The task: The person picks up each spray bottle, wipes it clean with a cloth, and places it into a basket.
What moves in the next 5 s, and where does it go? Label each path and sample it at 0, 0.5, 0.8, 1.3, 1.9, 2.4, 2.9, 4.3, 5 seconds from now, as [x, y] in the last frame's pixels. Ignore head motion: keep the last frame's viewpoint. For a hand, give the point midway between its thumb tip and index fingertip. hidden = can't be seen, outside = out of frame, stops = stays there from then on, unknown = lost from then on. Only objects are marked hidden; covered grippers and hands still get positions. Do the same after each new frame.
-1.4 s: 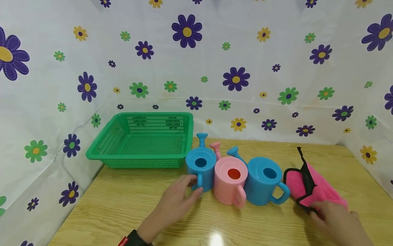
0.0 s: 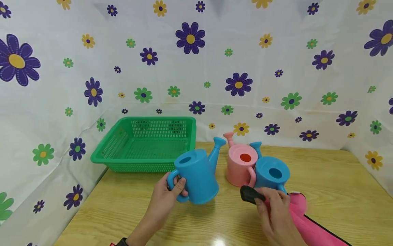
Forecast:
blue plastic watering can: [197, 176] [199, 184] [202, 187] [211, 190] [214, 183] [219, 184] [216, 185] [215, 194] [212, 188]
blue plastic watering can: [271, 175] [272, 169] [268, 164] stops
pink cloth with black trim: [297, 217] [294, 216] [289, 215] [255, 215] [258, 213] [257, 218] [250, 224] [249, 224] [263, 212]
left hand: [177, 179] [176, 181] [175, 178] [182, 178] [189, 174] [195, 175] [188, 178] [191, 181] [185, 177]
right hand: [244, 192] [254, 179] [249, 172] [212, 185] [214, 172] [213, 176] [205, 188] [206, 187] [203, 213]

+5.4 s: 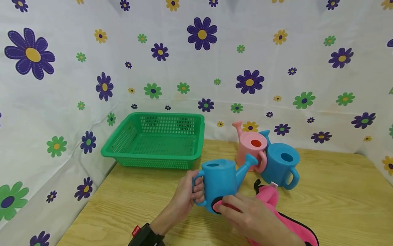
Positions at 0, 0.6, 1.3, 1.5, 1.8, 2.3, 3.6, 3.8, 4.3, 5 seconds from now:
blue plastic watering can: [220, 186] [221, 197] [220, 202] [220, 202] [218, 199] [215, 192] [211, 185] [211, 185] [217, 192] [220, 199]
pink cloth with black trim: [273, 213] [261, 221] [255, 226] [256, 227] [256, 226] [270, 211] [272, 212] [272, 212] [266, 213] [253, 223]
left hand: [192, 174] [193, 181] [192, 184] [192, 184] [190, 182] [185, 178] [179, 173] [179, 173] [186, 178] [190, 183]
right hand: [213, 211] [217, 198] [220, 189] [220, 190] [218, 194] [213, 208] [215, 211] [216, 210] [217, 200] [223, 183]

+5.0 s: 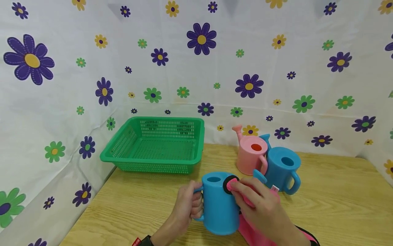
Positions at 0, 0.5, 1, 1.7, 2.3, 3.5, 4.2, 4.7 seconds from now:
blue plastic watering can: [220, 204] [220, 204] [219, 202] [220, 201] [212, 190] [207, 184] [214, 194] [217, 199]
pink cloth with black trim: [255, 229] [254, 229] [255, 228] [256, 229] [267, 220] [268, 218] [259, 228] [257, 230]
left hand: [190, 187] [189, 188] [190, 188] [189, 187] [180, 179] [174, 175] [182, 182] [186, 185]
right hand: [223, 187] [226, 184] [226, 183] [226, 187] [219, 203] [221, 206] [224, 195] [228, 188]

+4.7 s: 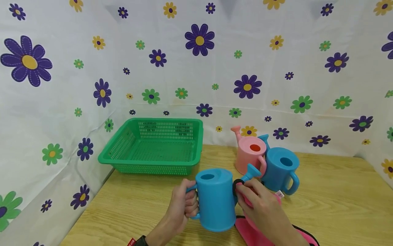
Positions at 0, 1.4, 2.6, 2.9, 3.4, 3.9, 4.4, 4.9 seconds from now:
blue plastic watering can: [216, 200] [215, 200] [214, 201] [214, 201] [215, 201] [211, 195] [209, 191] [212, 195]
pink cloth with black trim: [257, 231] [260, 220] [259, 217] [259, 220] [259, 224] [257, 229] [259, 228] [257, 231]
left hand: [185, 186] [183, 186] [181, 187] [181, 187] [182, 187] [177, 185] stops
right hand: [227, 189] [243, 170] [246, 170] [242, 173] [235, 176] [224, 189] [223, 199] [226, 192]

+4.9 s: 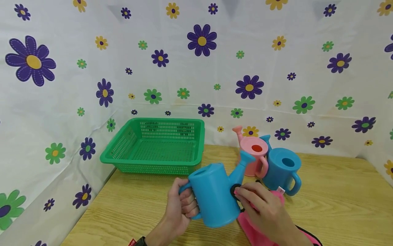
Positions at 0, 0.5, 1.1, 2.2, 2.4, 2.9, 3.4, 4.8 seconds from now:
blue plastic watering can: [214, 195] [215, 199] [218, 202] [217, 202] [217, 202] [213, 197] [213, 191] [213, 182]
pink cloth with black trim: [259, 231] [258, 228] [260, 220] [260, 222] [259, 225] [258, 229] [257, 230] [275, 218]
right hand: [228, 193] [232, 184] [243, 174] [240, 176] [236, 180] [227, 192] [231, 189] [212, 209]

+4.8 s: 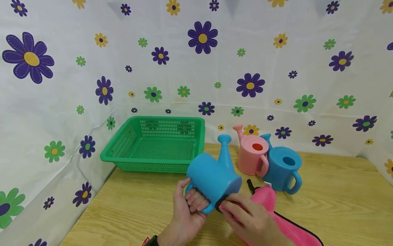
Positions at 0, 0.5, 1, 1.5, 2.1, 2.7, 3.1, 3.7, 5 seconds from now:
pink cloth with black trim: [276, 217] [277, 218] [278, 221] [260, 226] [260, 226] [276, 219] [276, 219] [276, 220] [271, 216]
right hand: [213, 207] [216, 208] [227, 193] [234, 183] [232, 186] [216, 207] [214, 211] [222, 199] [215, 212]

